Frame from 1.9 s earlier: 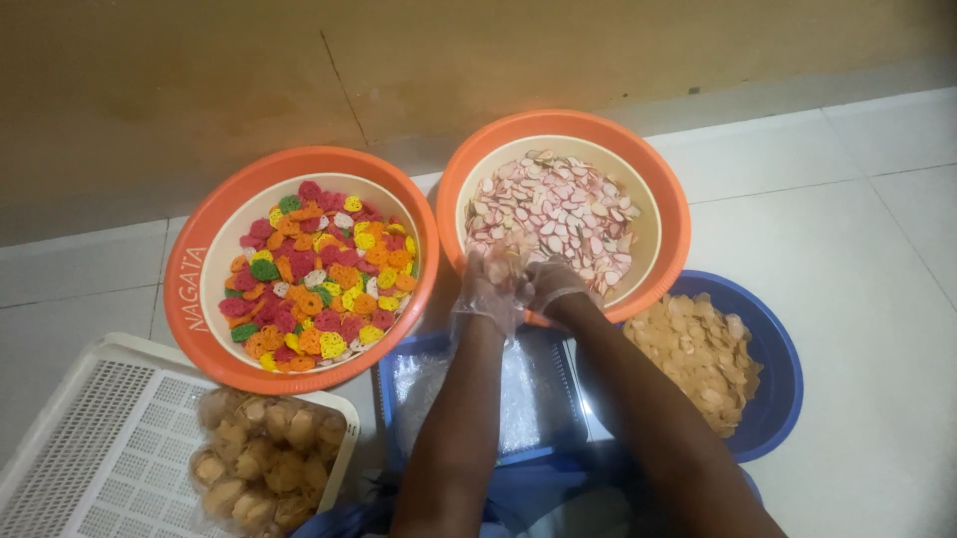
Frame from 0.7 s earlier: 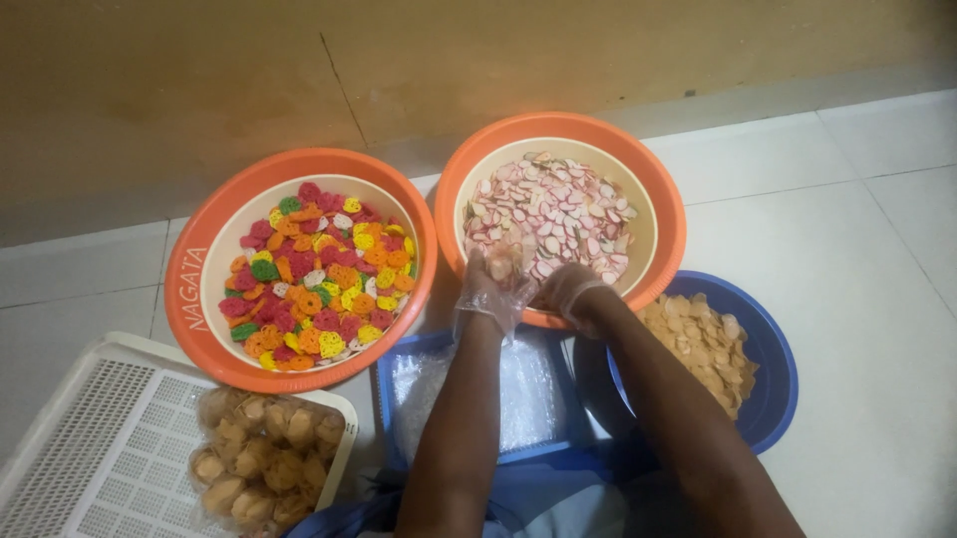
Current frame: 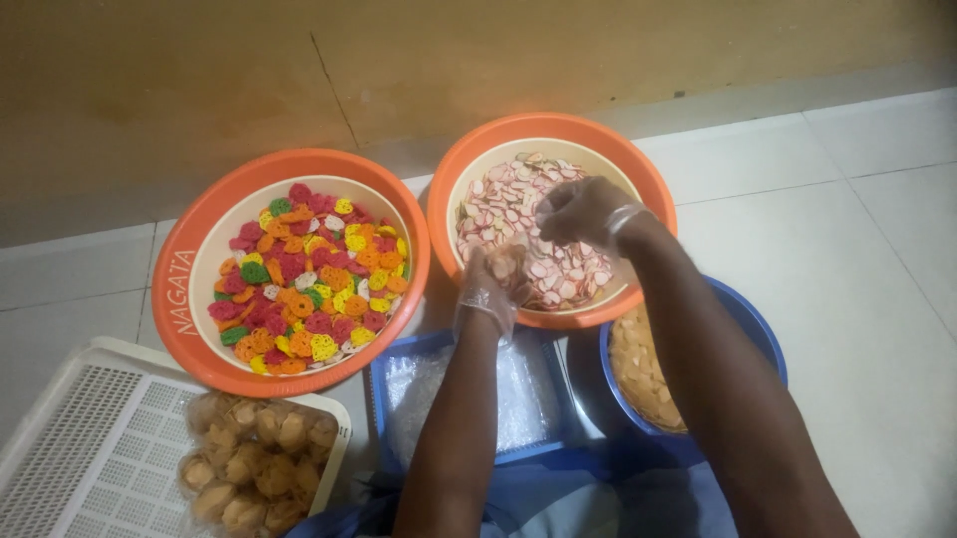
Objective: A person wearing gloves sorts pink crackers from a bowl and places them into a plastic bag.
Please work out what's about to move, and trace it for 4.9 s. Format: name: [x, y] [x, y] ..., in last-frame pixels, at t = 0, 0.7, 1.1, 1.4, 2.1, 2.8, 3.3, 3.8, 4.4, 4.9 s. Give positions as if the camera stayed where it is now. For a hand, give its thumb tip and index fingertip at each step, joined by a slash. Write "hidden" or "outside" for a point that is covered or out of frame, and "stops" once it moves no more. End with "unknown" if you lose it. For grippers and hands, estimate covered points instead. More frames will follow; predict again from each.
left hand: [478, 248]/[504, 253] [480, 243]/[494, 267] [485, 243]/[485, 275] [481, 246]/[490, 277] [474, 243]/[494, 255] [470, 239]/[496, 260] [466, 251]/[493, 248] [467, 249]/[483, 278] [464, 253]/[484, 280] [465, 253]/[493, 280]
right hand: [533, 232]/[542, 213] [537, 239]/[533, 209] [536, 212]/[528, 200] [534, 222]/[532, 211] [521, 239]/[496, 196] [522, 193]/[513, 159] [527, 301]/[528, 283] [534, 310]/[535, 301] [550, 251]/[552, 243] [528, 236]/[523, 215]

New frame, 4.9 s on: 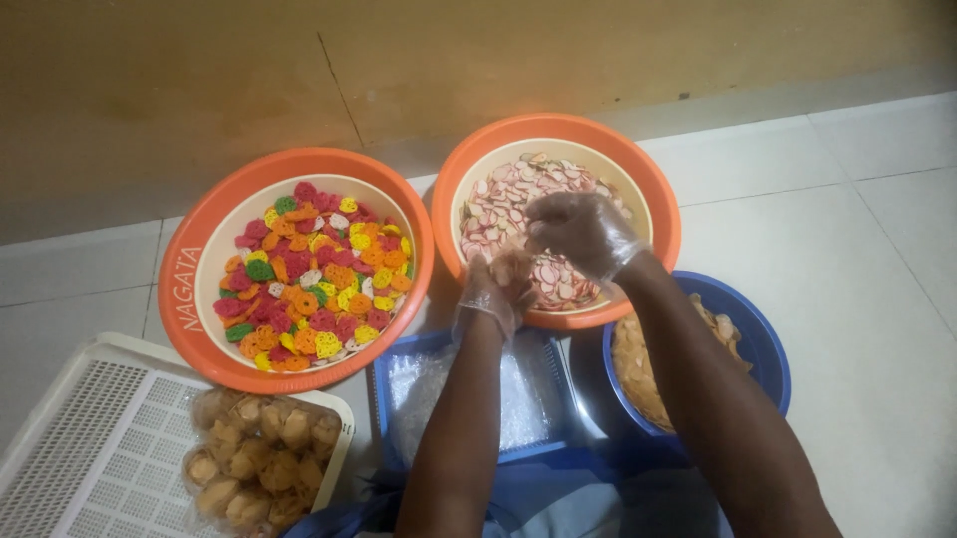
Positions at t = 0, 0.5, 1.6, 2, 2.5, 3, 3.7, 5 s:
clear plastic bag of pink crackers: [511, 263] [511, 267] [493, 313] [490, 317] [476, 328] [490, 339] [470, 348] outside
left hand: [468, 252]/[495, 279] [472, 248]/[501, 259] [462, 278]/[486, 294] [451, 293]/[482, 295] [424, 310]/[451, 307] [449, 328]/[449, 295] [469, 352]/[446, 317] outside
right hand: [531, 235]/[526, 214] [529, 240]/[511, 208] [518, 320]/[485, 272] [519, 332]/[495, 275] [506, 386]/[512, 368] [519, 362]/[513, 377] [501, 334]/[502, 326] [136, 534]/outside

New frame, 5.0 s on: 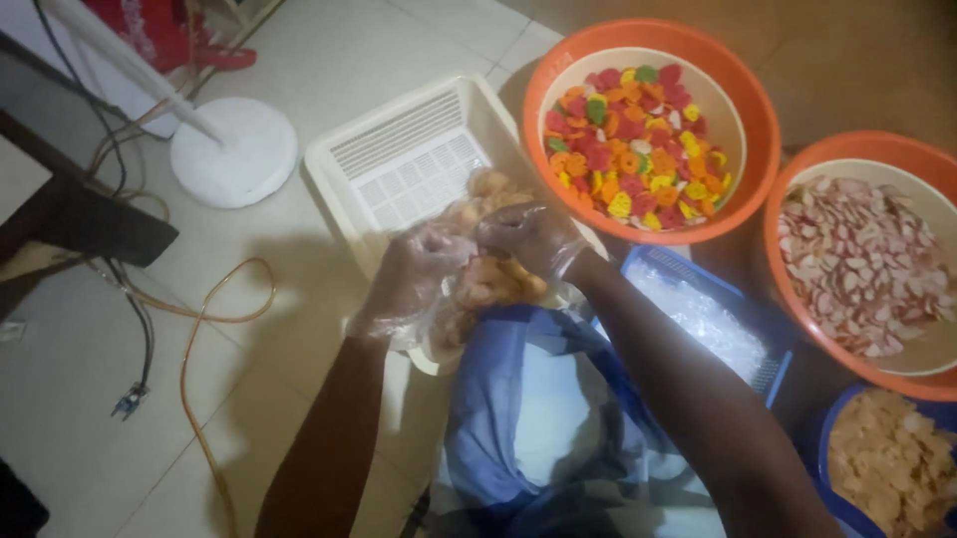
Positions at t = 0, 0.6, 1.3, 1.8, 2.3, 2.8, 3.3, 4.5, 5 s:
clear plastic bag of pink crackers: [476, 272] [452, 311] [450, 321] [468, 307] stops
small clear plastic bag: hidden hidden hidden hidden hidden hidden hidden [716, 332] [737, 324]
left hand: [484, 259]/[465, 259] [433, 293]/[427, 296] [434, 313]/[438, 309] [439, 315]/[432, 325] [606, 296]/[605, 275] [727, 325]/[712, 323] [704, 319]/[691, 322] [709, 313]/[691, 317] [750, 326]/[716, 296]
right hand: [496, 235]/[485, 237] [460, 284]/[460, 281] [451, 306]/[458, 304] [480, 272]/[475, 261] [679, 273]/[679, 271] [754, 377]/[751, 358] [756, 369]/[755, 362] [743, 337]/[740, 347] [794, 325]/[787, 316]

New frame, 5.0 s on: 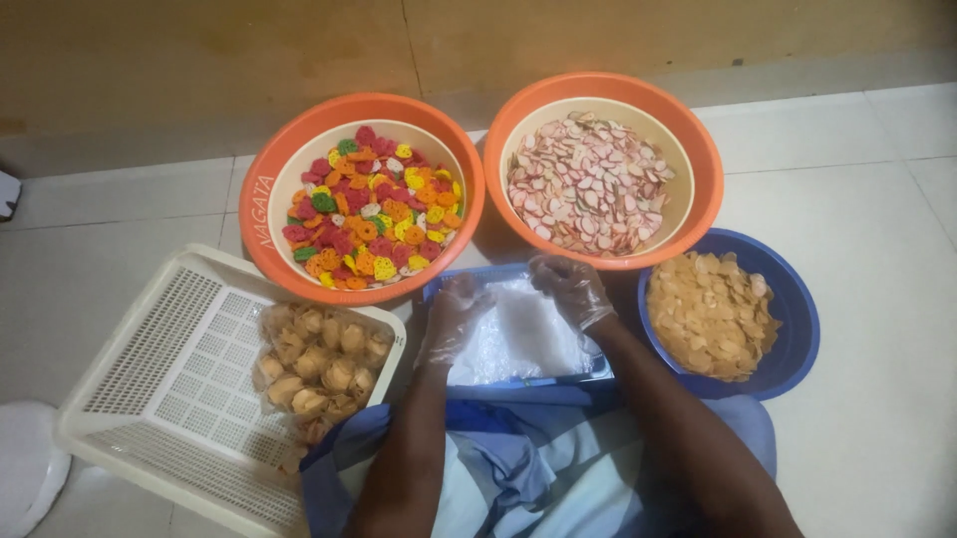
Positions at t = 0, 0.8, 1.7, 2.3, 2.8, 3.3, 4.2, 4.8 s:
small clear plastic bag: [508, 291] [507, 275] [509, 278] [512, 275] [504, 270] stops
left hand: [508, 291]/[482, 281] [465, 292]/[470, 291] [507, 285]/[504, 288] [517, 299]/[497, 281] [521, 287]/[516, 286] [518, 296]/[507, 297] [487, 267]/[477, 270] [485, 274]/[477, 277]
right hand: [533, 269]/[528, 264] [527, 275]/[537, 278] [525, 274]/[522, 277] [511, 280]/[518, 270] [512, 276]/[514, 269] [508, 287]/[511, 272] [535, 262]/[527, 269] [522, 276]/[520, 268]

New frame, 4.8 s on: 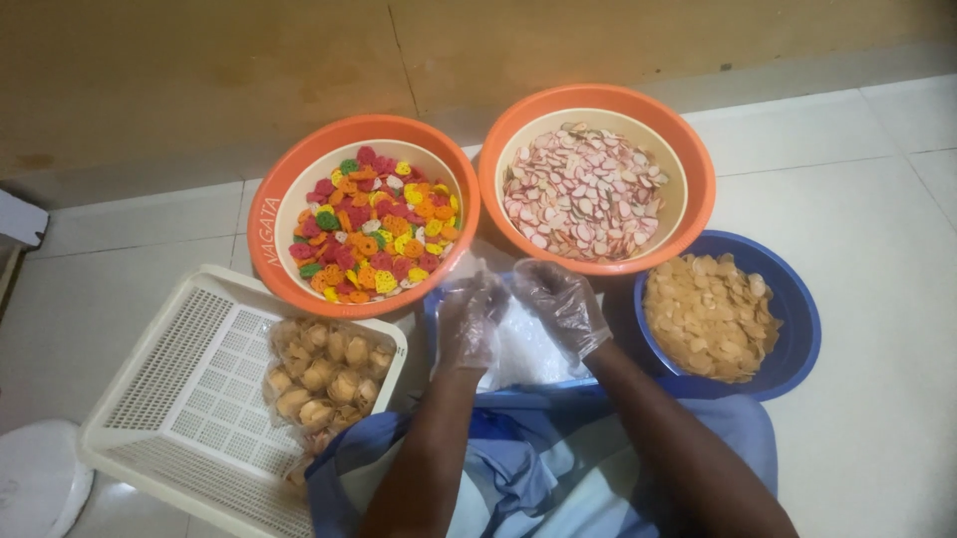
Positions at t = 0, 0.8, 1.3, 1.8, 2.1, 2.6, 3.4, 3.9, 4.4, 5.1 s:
small clear plastic bag: [498, 278] [497, 297] [488, 299] [509, 272] [525, 246] [522, 233] [511, 227] [523, 228] [534, 219] [535, 224]
left hand: [482, 279]/[475, 282] [476, 290]/[476, 297] [464, 298]/[471, 307] [478, 247]/[498, 253] [505, 239]/[506, 246] [500, 223]/[503, 230] [487, 213]/[492, 228] [499, 225]/[501, 231] [523, 266]/[549, 247] [521, 269]/[548, 253]
right hand: [517, 280]/[515, 272] [515, 313]/[519, 299] [523, 294]/[529, 318] [525, 273]/[546, 285] [543, 245]/[548, 243] [576, 191]/[571, 191] [522, 244]/[547, 226] [539, 261]/[530, 253] [545, 265]/[556, 258] [565, 246]/[570, 252]

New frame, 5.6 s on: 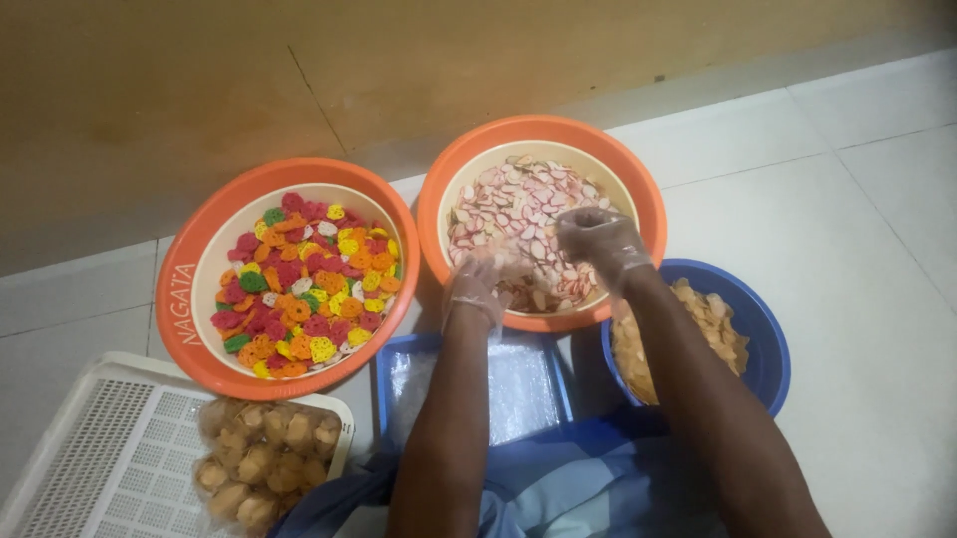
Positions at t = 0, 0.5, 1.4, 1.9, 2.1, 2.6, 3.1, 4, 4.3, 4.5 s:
left hand: [506, 295]/[498, 270] [466, 254]/[480, 257] [479, 251]/[485, 270] [471, 254]/[477, 271] [468, 257]/[474, 270] [465, 258]/[476, 271] [469, 258]/[479, 270] [463, 261]/[476, 275] [467, 259]/[479, 270] [468, 258]/[479, 268]
right hand: [556, 226]/[561, 219] [522, 242]/[528, 220] [529, 238]/[505, 220] [530, 211]/[521, 178] [573, 184]/[564, 178] [495, 284]/[532, 263] [516, 304]/[521, 304] [545, 265]/[544, 249] [566, 226]/[564, 210] [562, 220]/[557, 202]

